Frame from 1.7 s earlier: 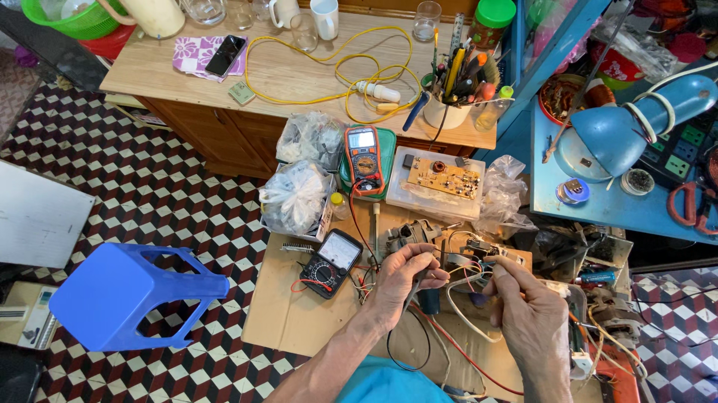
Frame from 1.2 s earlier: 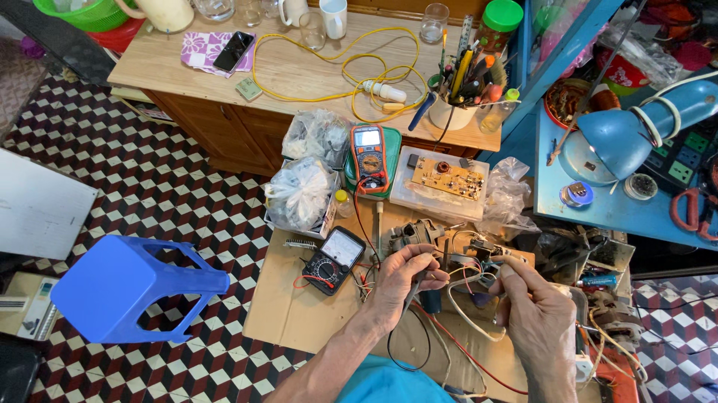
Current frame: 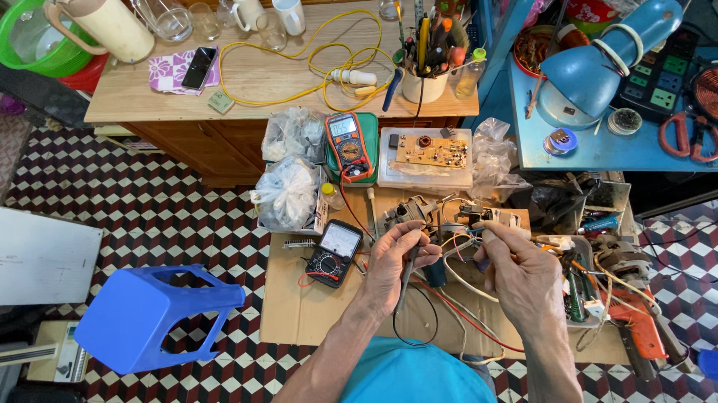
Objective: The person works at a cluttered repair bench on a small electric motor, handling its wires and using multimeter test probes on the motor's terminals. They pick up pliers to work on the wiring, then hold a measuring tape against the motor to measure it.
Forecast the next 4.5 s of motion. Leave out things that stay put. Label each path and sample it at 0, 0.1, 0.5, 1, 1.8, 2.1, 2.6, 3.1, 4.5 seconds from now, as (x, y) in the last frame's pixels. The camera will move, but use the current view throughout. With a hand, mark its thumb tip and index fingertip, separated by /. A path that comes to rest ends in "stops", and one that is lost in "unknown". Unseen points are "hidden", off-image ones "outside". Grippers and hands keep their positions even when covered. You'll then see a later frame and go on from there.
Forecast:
red multimeter probe: (485, 260) (485, 261) (498, 268) (507, 284) (497, 271) (499, 266) (500, 269) (499, 267) (503, 274)
right hand: (489, 235)/(480, 223) (490, 234)/(480, 223) (511, 236)/(508, 217) (510, 262)/(505, 243) (496, 259)/(501, 240) (501, 250)/(497, 239) (507, 255)/(504, 244) (505, 253)/(498, 240) (518, 258)/(511, 246)

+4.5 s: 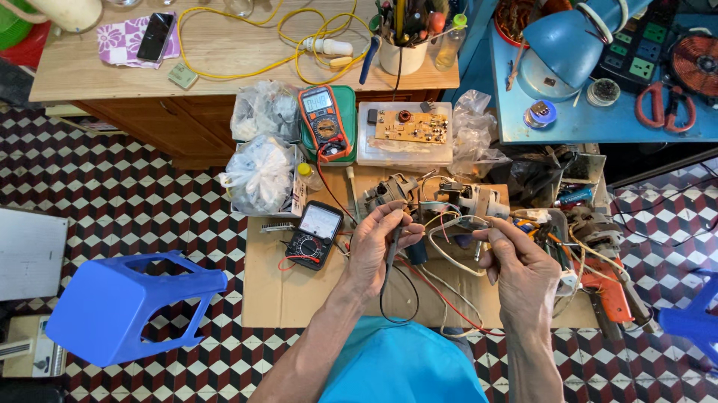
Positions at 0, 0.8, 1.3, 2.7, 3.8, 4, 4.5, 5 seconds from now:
black multimeter probe: (394, 246) (346, 245) (296, 297) (310, 302) stops
red multimeter probe: (480, 247) (516, 262) hidden hidden hidden hidden hidden hidden
left hand: (395, 212)/(402, 205) (343, 224)/(347, 213) (281, 271)/(271, 267) (360, 287)/(353, 251) (387, 17)/outside outside outside outside
right hand: (495, 231)/(488, 219) (521, 282)/(532, 268) (477, 237)/(490, 210) (484, 247)/(489, 210) (456, 215)/(455, 186) (457, 223)/(454, 196) (457, 229)/(452, 210) (493, 266)/(483, 254)

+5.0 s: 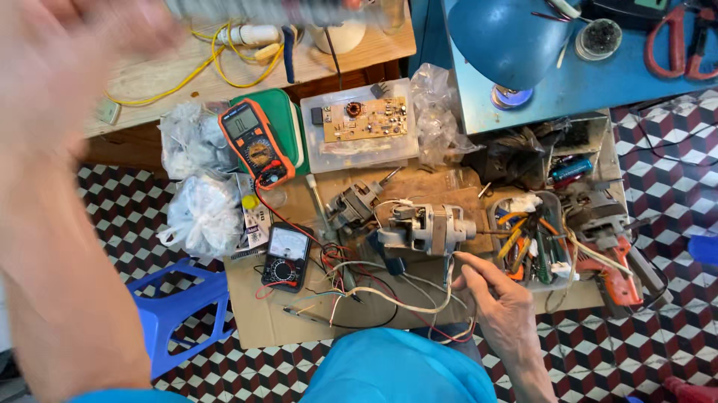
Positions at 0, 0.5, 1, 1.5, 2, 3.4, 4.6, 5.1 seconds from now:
measuring tape strip: (264, 9) (448, 249) stops
left hand: outside (377, 242)/(372, 225) (423, 255)/(419, 232) (419, 257)/(420, 239) stops
right hand: (467, 270)/(458, 253) (482, 243)/(475, 251) (471, 239)/(463, 247) (464, 241)/(452, 244) stops

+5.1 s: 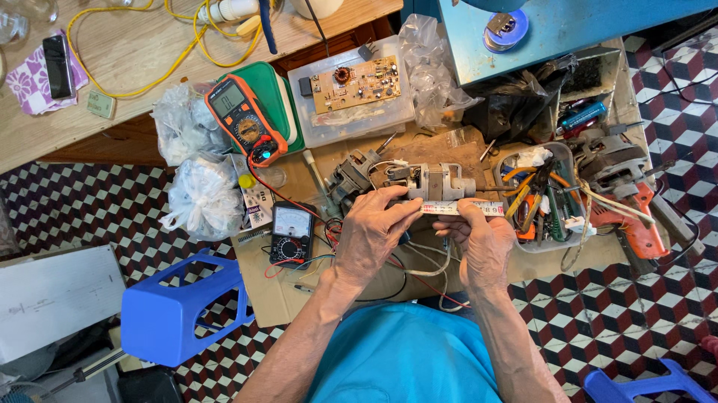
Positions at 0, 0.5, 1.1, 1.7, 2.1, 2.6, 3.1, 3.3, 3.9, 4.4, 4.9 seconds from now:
grey electric motor with white cord: (435, 182) (435, 182) (435, 182) (435, 182) (442, 173) (443, 176) (442, 175) (442, 176) (435, 178) (443, 173) (448, 169)
measuring tape strip: (453, 208) (453, 208) (453, 208) (507, 232) (559, 281) (572, 267) (529, 224) (534, 217) (531, 221) (538, 226) (538, 232)
left hand: (417, 219)/(417, 200) (418, 220)/(418, 201) (416, 220)/(417, 201) (408, 208)/(398, 172) (441, 204)/(458, 137) (447, 202)/(459, 131) (442, 200)/(463, 129) (439, 209)/(454, 131) (413, 219)/(377, 146) (414, 217)/(367, 152) (424, 209)/(379, 158)
right hand: (467, 203)/(454, 206) (466, 204)/(454, 206) (466, 204)/(452, 206) (554, 236)/(547, 232) (604, 295)/(589, 293) (577, 248)/(561, 236) (524, 158)/(511, 162) (513, 160)/(507, 168) (509, 164)/(508, 185) (517, 167)/(516, 190) (522, 164)/(523, 191)

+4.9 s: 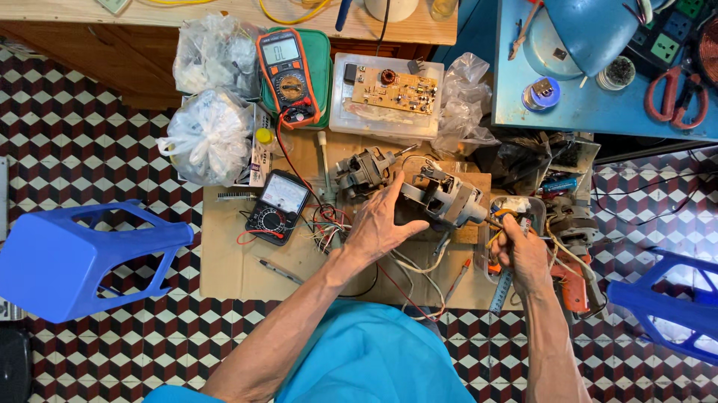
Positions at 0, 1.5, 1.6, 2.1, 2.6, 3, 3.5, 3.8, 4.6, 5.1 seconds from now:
grey electric motor with white cord: (449, 200) (356, 207) (262, 226) (201, 245) (219, 245) (228, 259) (227, 269) stops
dark grey electric motor: (571, 223) (571, 223) (571, 223) (571, 223) (571, 223) (571, 223) (571, 223) (540, 219) (515, 195) (423, 182)
measuring tape strip: (505, 274) (521, 254) (531, 237) (519, 268) (505, 302) (493, 331) hidden hidden hidden hidden
left hand: (425, 227)/(397, 171) (374, 240)/(340, 181) (294, 239)/(243, 206) (226, 231)/(180, 238) (244, 233)/(196, 237) (255, 252)/(199, 242) (282, 216)/(289, 202) (323, 255)/(316, 238) (382, 232)/(374, 213) (378, 212)/(366, 193)
right hand: (508, 215)/(501, 238) (539, 182)/(512, 204) (529, 184)/(506, 207) (485, 216)/(480, 234) (469, 212)/(465, 227) (495, 275)/(480, 280) (577, 238)/(582, 246) (512, 216)/(540, 221) (502, 227)/(535, 176) (429, 215)/(432, 153)

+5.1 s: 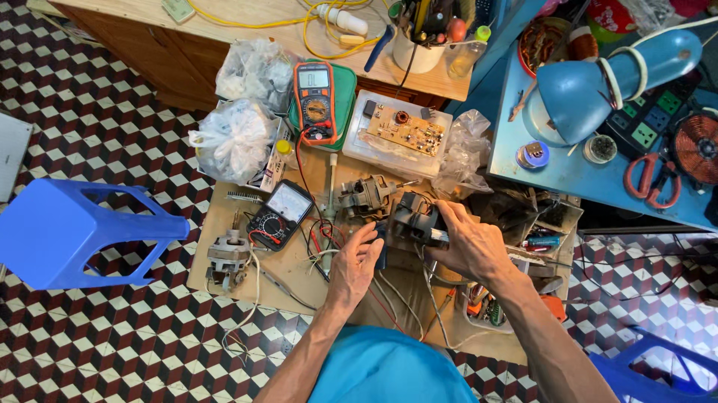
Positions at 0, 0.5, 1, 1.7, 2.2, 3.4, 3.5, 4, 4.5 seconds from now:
dark grey electric motor: (426, 221) (437, 235) (444, 240) stops
measuring tape strip: hidden (581, 316) (453, 224) (440, 257) (434, 261) (432, 262) (432, 262) stops
left hand: (381, 241)/(372, 222) (403, 226)/(402, 206) (424, 221)/(432, 184) (411, 254)/(416, 231) (406, 259)/(410, 238) stops
right hand: (427, 253)/(438, 197) (667, 315)/(596, 292) (474, 226)/(470, 221) (458, 262)/(463, 259) (454, 266)/(455, 263) (452, 267)/(451, 267) (450, 267)/(448, 266) (458, 266)/(451, 266) (463, 266)/(453, 267)

